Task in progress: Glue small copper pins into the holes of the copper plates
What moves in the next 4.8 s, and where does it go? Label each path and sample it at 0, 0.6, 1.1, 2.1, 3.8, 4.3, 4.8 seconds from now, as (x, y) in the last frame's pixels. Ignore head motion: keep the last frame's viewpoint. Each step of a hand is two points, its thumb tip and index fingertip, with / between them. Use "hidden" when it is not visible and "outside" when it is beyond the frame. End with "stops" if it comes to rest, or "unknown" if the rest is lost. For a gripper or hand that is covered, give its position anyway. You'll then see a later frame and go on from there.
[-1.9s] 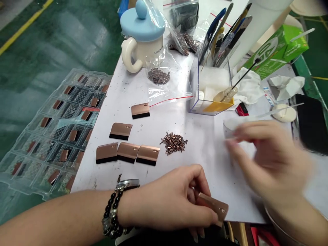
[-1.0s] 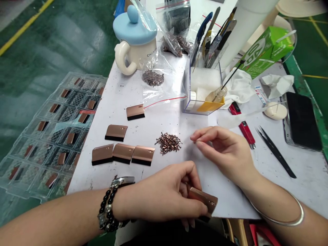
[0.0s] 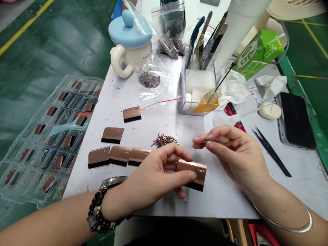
copper plate with black edge: (192, 174) (185, 162) (186, 164) (183, 162) (191, 189) (192, 184) (193, 179)
small copper pin: (202, 143) (194, 162) (194, 164) hidden hidden hidden hidden
left hand: (201, 173)/(190, 162) (195, 166)/(182, 158) (195, 169)/(183, 162) (187, 166)/(181, 165) (170, 200)/(198, 216) unknown
right hand: (207, 145)/(210, 140) (202, 164)/(203, 165) (199, 167)/(202, 169) (198, 164)/(199, 164) unknown

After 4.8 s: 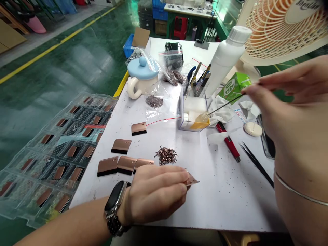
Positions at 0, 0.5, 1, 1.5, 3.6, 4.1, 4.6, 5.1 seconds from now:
copper plate with black edge: (190, 180) (179, 165) (184, 170) (147, 128) (125, 125) stops
copper plate with black edge: (121, 146) (121, 146) (121, 146) hidden (191, 172) (190, 171) (191, 174) (191, 175)
translucent glue squeeze bottle: (218, 137) (218, 137) (218, 137) (218, 137) (264, 145) (261, 163) (256, 189) (252, 187)
left hand: (185, 187)/(188, 194) (185, 166)/(178, 164) (186, 174)/(183, 170) (156, 128)/(148, 126) (201, 177)/(188, 168) (200, 176)/(188, 167) (201, 180)/(189, 171) (202, 182)/(189, 172)

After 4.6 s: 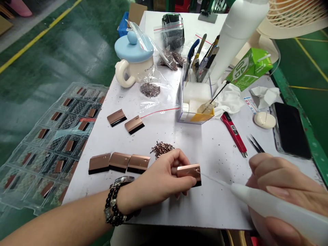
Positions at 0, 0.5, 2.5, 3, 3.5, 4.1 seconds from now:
copper plate with black edge: (189, 174) (190, 175) (191, 177) (192, 181) (200, 226) (196, 238)
translucent glue squeeze bottle: (279, 210) (274, 209) hidden (236, 129) (216, 129) (216, 129)
left hand: (201, 182)/(188, 170) (202, 184)/(188, 171) (201, 184)/(189, 173) (201, 184)/(193, 176) (203, 244)/(201, 226) outside/(196, 245)
right hand: (258, 216)/(254, 212) (252, 212)/(253, 218) unknown

